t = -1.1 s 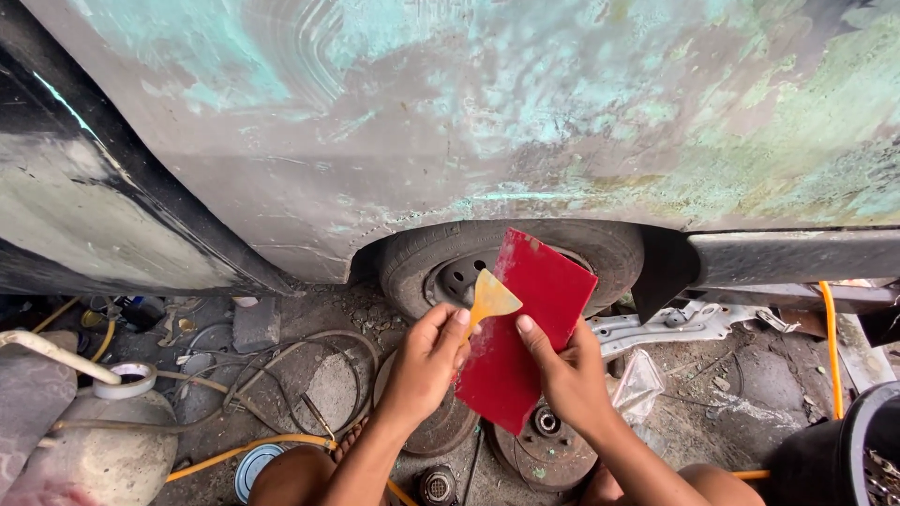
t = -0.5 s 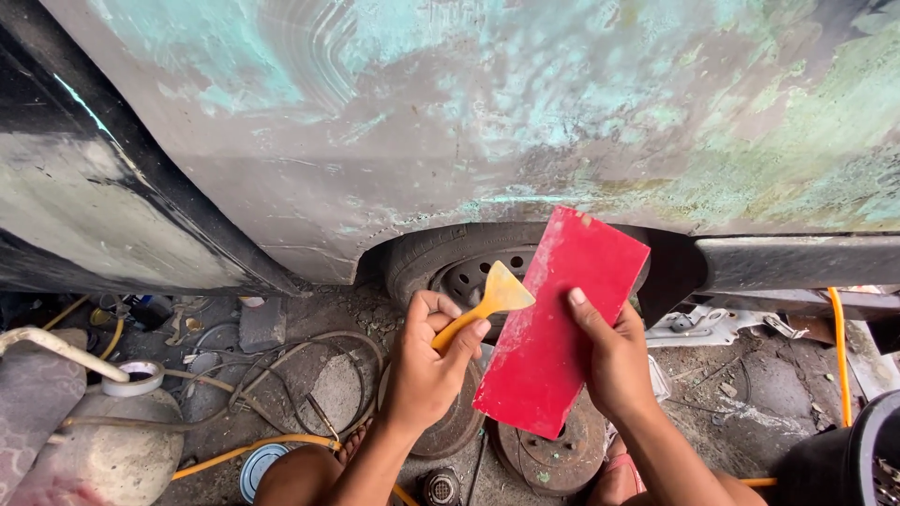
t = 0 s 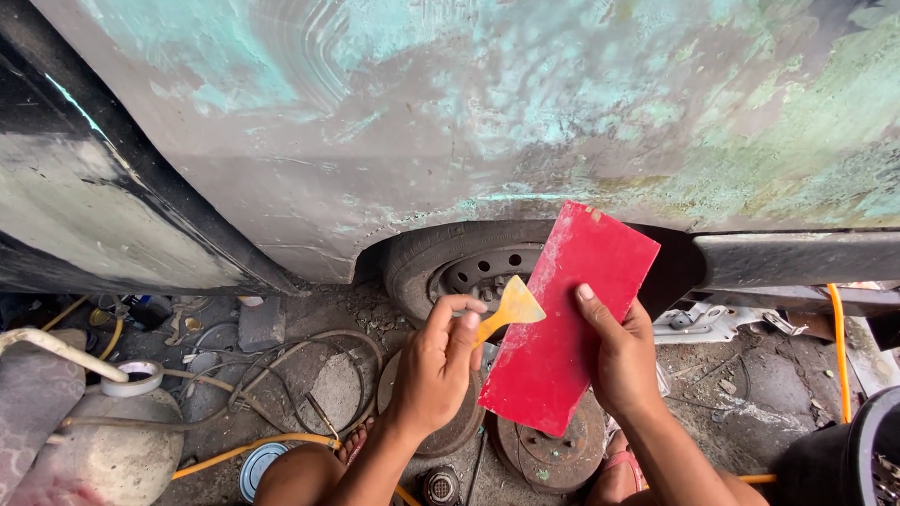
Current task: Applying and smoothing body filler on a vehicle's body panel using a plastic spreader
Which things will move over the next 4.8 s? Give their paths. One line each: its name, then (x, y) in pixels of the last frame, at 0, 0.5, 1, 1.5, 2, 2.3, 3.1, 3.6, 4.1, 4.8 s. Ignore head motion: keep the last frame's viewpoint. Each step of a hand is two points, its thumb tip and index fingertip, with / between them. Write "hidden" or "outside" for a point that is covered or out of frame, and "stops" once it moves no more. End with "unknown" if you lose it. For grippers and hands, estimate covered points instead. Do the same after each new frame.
yellow plastic putty knife: (506, 311) (502, 319) (493, 309) (500, 315) (502, 324) (500, 329) (499, 322) (496, 320) (499, 322) (501, 326)
red rectangular plastic spreader: (568, 319) (563, 321) (565, 320) (592, 301) (628, 276) stops
left hand: (472, 318)/(486, 315) (481, 321)/(492, 309) (455, 305)/(481, 311) (497, 336)/(497, 333) (501, 341)/(479, 368) (497, 340)/(482, 374) (490, 333)/(499, 365) (487, 329)/(496, 365) stops
right hand: (585, 292)/(583, 281) (577, 294)/(572, 287) (579, 293)/(575, 287) (608, 283)/(607, 277) (644, 270)/(644, 256) (661, 262)/(661, 248) (673, 274)/(673, 252) (655, 277)/(656, 257) (663, 271)/(663, 254) (653, 271)/(649, 260)

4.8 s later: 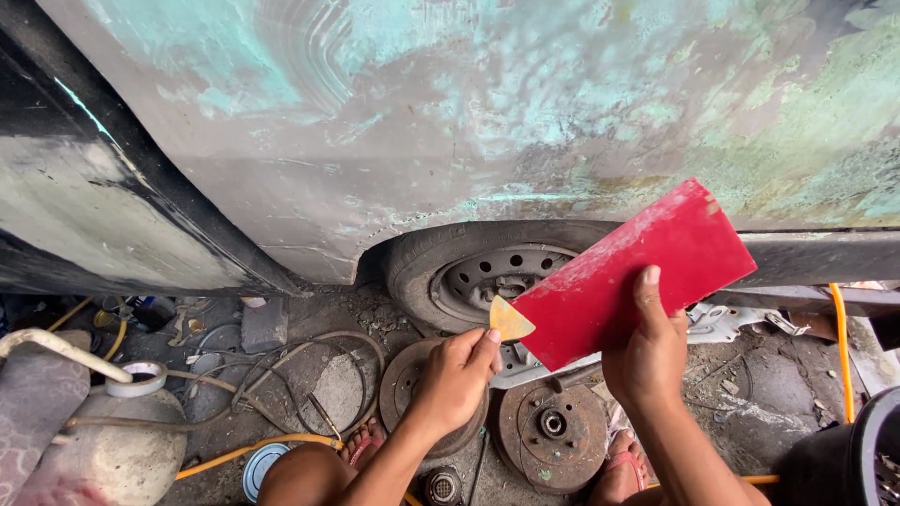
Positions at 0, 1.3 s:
red rectangular plastic spreader: (633, 275) (580, 306)
right hand: (652, 271)/(648, 260) (583, 293)/(575, 301)

